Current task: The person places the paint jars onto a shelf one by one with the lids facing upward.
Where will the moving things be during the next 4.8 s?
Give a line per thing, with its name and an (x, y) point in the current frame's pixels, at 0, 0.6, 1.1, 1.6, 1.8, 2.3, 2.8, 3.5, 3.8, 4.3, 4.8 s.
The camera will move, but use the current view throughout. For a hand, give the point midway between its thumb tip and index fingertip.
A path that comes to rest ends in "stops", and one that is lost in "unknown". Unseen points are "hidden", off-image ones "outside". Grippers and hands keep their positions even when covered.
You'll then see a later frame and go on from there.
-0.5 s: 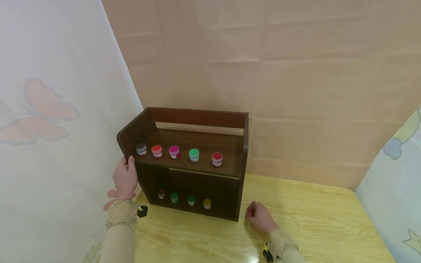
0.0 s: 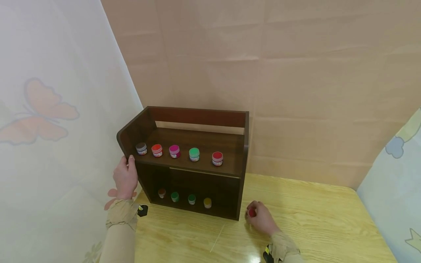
dark red paint jar: (252, 213) (255, 205) (257, 193) (260, 184) (261, 181) (263, 175) (254, 176) (236, 184) (229, 187) (224, 191) (222, 195)
right hand: (252, 217) (253, 207) (257, 194) (262, 185) (262, 183) (264, 177) (255, 180) (236, 188) (228, 192) (224, 196) (221, 198)

